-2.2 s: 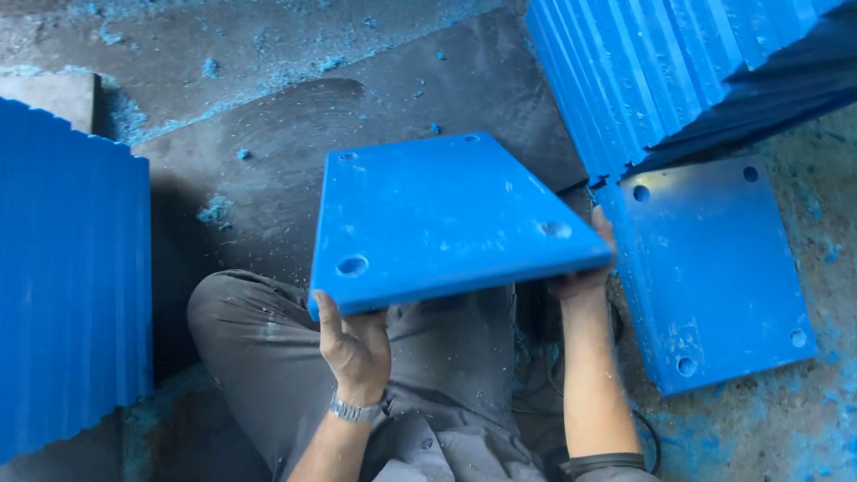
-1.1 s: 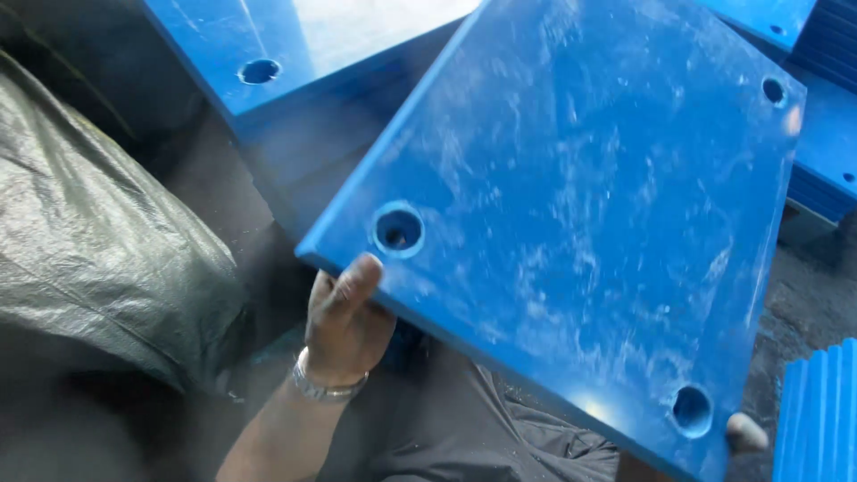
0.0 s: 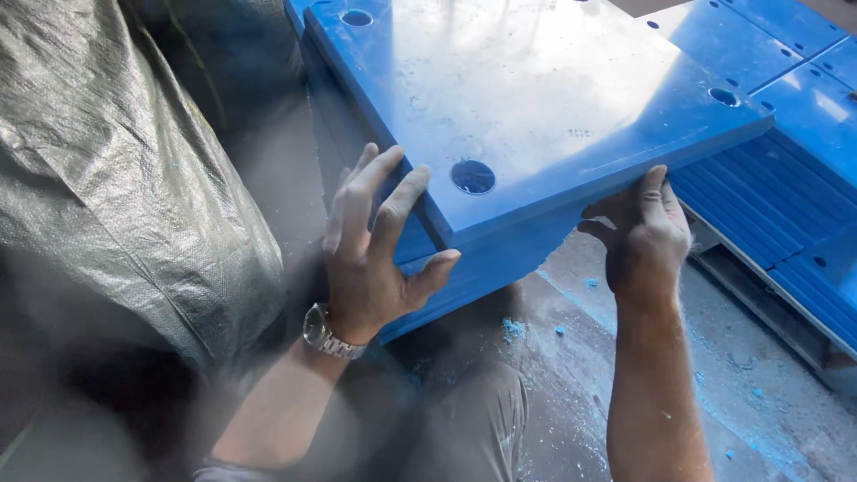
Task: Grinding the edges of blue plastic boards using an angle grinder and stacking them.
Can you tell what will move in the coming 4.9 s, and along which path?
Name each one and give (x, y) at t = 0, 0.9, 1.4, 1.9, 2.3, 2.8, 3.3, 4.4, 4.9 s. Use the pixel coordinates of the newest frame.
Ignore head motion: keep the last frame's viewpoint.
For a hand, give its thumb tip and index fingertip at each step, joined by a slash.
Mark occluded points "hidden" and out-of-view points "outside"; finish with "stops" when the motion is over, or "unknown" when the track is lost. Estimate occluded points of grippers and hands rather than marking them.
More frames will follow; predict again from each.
blue plastic board with corner holes: (529, 94) (509, 60) (485, 95) hidden hidden hidden hidden hidden hidden
blue plastic board with corner holes: outside outside outside outside outside outside outside outside (701, 440)
left hand: (456, 248)/(419, 168) (391, 161)/(353, 113) (410, 190)/(372, 135) outside outside outside outside outside (650, 361)/(617, 328)
right hand: (665, 169)/(614, 170) (540, 262)/(529, 273) (540, 376)/(532, 382) outside outside outside outside outside outside

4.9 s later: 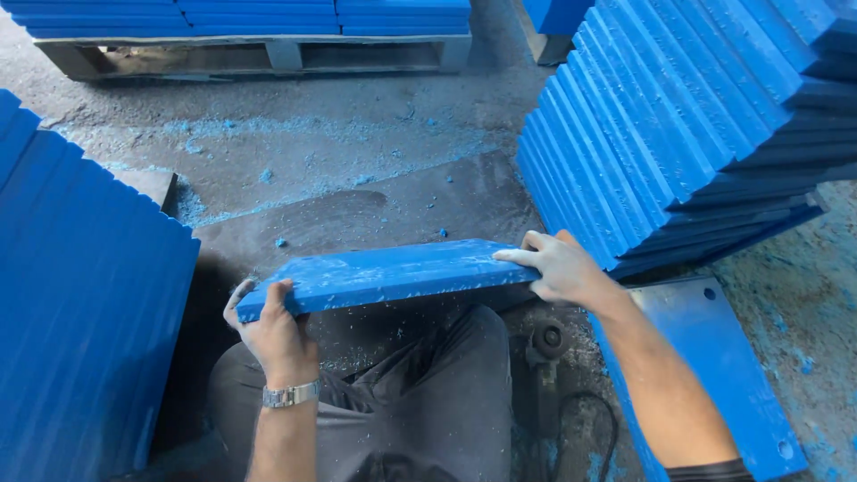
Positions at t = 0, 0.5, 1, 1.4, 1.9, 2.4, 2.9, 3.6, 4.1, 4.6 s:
blue plastic board with corner holes: (395, 274) (377, 270) (383, 246) (383, 249) (387, 253) (393, 254) (396, 256) (398, 254) (398, 246) (405, 245)
left hand: (290, 284)/(249, 284) (289, 280)/(234, 288) (420, 249)/(399, 225) (421, 250)/(397, 232) (419, 259)/(400, 235) (417, 258)/(401, 237) (421, 262)/(406, 234) (419, 266)/(408, 245) (417, 272)/(410, 249) (417, 263)/(411, 243)
right hand: (539, 281)/(499, 256) (501, 257)/(477, 237) (496, 221)/(492, 212) (490, 232)/(499, 207) (490, 217)/(497, 213) (497, 199)/(504, 211) (500, 219)/(507, 217) (505, 228)/(510, 224) (551, 178)/(555, 187) (592, 292)/(589, 311)

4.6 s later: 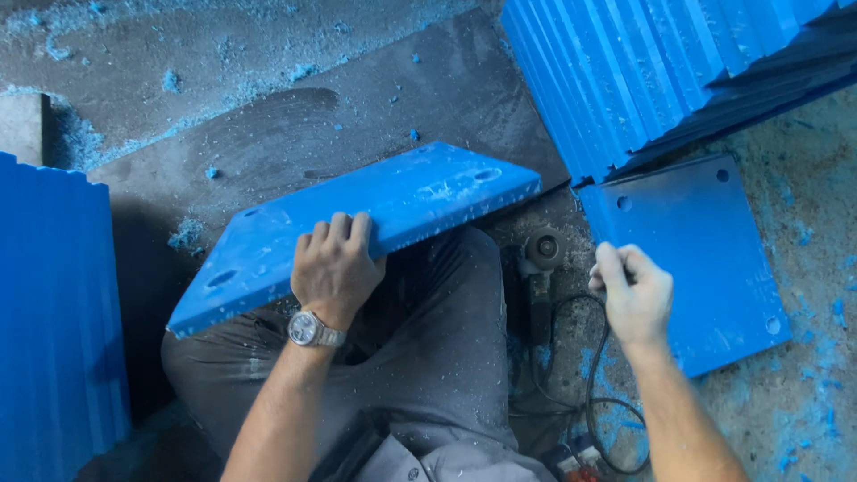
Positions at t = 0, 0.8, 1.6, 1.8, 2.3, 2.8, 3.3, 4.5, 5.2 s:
blue plastic board with corner holes: (355, 230) (338, 232) (333, 235) (336, 240) (339, 241) (337, 241) stops
angle grinder: (538, 285) (545, 301) (586, 258) (585, 257) (578, 241) (556, 249) (550, 251) (603, 255) (472, 277)
left hand: (375, 246)/(362, 227) (377, 232)/(339, 224) (369, 241)/(338, 225) (368, 245)/(341, 227) (371, 247)/(343, 227) (371, 249)/(345, 228) (371, 248)/(345, 229) (356, 250)/(334, 235) (249, 295)/(150, 306)
right hand: (593, 251)/(590, 270) (531, 324)/(558, 317) (575, 302)/(571, 268) (567, 293)/(575, 255) (559, 278)/(571, 242) (534, 290)/(554, 251) (525, 293)/(548, 254) (584, 289)/(589, 254) (451, 333)/(481, 265)

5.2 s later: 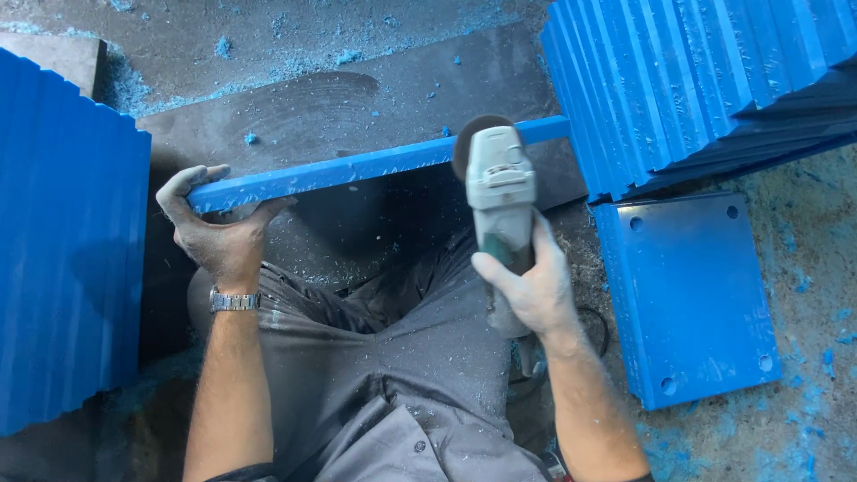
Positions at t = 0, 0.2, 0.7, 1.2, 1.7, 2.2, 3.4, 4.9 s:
blue plastic board with corner holes: (378, 165) (377, 166) (376, 167) (372, 166) (379, 165) (393, 168) (386, 161) (392, 176)
angle grinder: (502, 221) (434, 223) (500, 213) (534, 213) (334, 241) (347, 239) (300, 249) (547, 240)
left hand: (292, 197)/(207, 178) (290, 196)/(216, 176) (288, 198)/(216, 179) (286, 199)/(218, 179) (280, 198)/(210, 178) (276, 200)/(222, 183) (281, 201)/(228, 181) (282, 214)/(251, 192)
right hand: (478, 260)/(515, 205) (426, 272)/(459, 205) (469, 249)/(512, 197) (501, 239)/(525, 208) (335, 297)/(368, 213) (340, 299)/(367, 223) (300, 314)/(327, 230) (531, 257)/(535, 234)

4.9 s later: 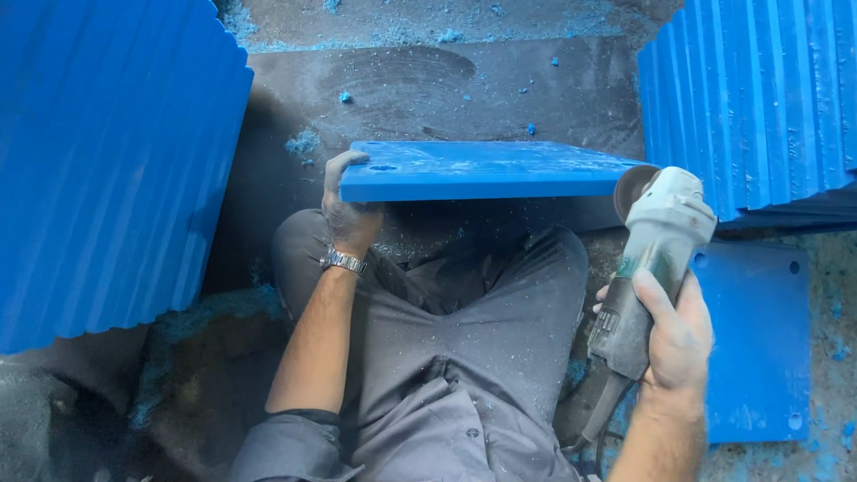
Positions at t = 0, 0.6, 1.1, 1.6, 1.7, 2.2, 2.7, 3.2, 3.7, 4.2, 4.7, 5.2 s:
blue plastic board with corner holes: (495, 171) (495, 187) (484, 166) (528, 137) (526, 132) (526, 126) (500, 60) (457, 84) (503, 107) (499, 122) (498, 135) (482, 137)
angle grinder: (651, 268) (615, 287) (747, 336) (694, 311) (690, 294) (674, 304) (675, 311) (687, 313) (707, 305) (719, 283) (747, 271) (747, 271)
left hand: (379, 184)/(362, 156) (385, 184)/(368, 164) (379, 167)/(340, 140) (335, 110)/(331, 113) (334, 99)/(332, 106) (407, 120)/(377, 81) (521, 9)/outside (620, 89)/(633, 57) (541, 125)/(529, 59) (428, 138)/(361, 105) (407, 144)/(369, 117) (406, 152)/(366, 118)
right hand: (633, 280)/(636, 259) (607, 313)/(609, 278) (729, 355)/(731, 322) (676, 339)/(682, 303) (671, 328)/(674, 293) (659, 338)/(669, 290) (665, 349)/(672, 307) (676, 352)/(679, 309) (695, 354)/(694, 298) (695, 323)/(699, 284) (718, 313)/(731, 266) (709, 310)/(730, 267)

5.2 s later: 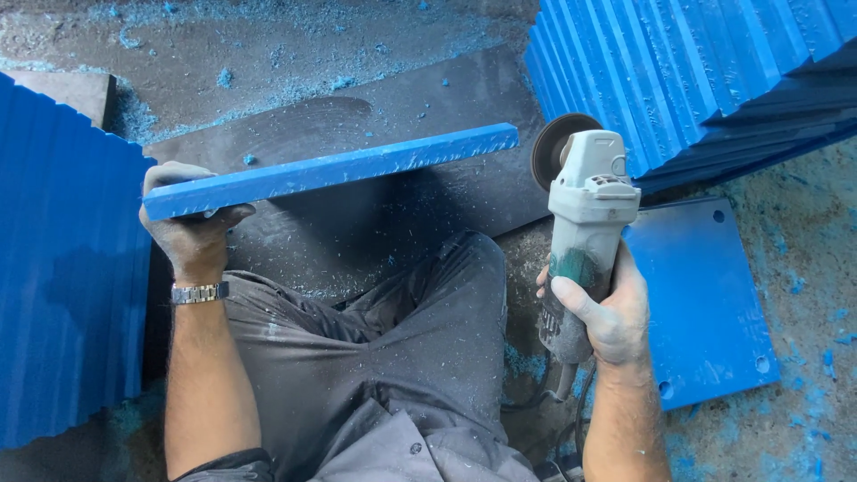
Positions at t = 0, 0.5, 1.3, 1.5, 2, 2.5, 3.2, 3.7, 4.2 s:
blue plastic board with corner holes: (335, 171) (335, 185) (338, 190) (341, 190) (344, 188) (343, 192) (345, 193) (340, 195) (330, 198)
angle grinder: (585, 234) (574, 224) (537, 234) (570, 231) (492, 243) (417, 259) (331, 279) (379, 277) (345, 282)
left hand: (258, 207)/(208, 186) (259, 225)/(210, 199) (261, 228)/(212, 203) (262, 222)/(214, 202) (274, 226)/(218, 201) (277, 230)/(216, 199) (268, 227)/(210, 207) stops
right hand: (559, 281)/(577, 233) (549, 271)/(571, 220) (514, 285)/(548, 222) (533, 275)/(562, 225) (469, 299)/(492, 241) (409, 327)/(443, 252) (335, 352)/(365, 264) (361, 342)/(389, 267) (321, 349)/(354, 266)

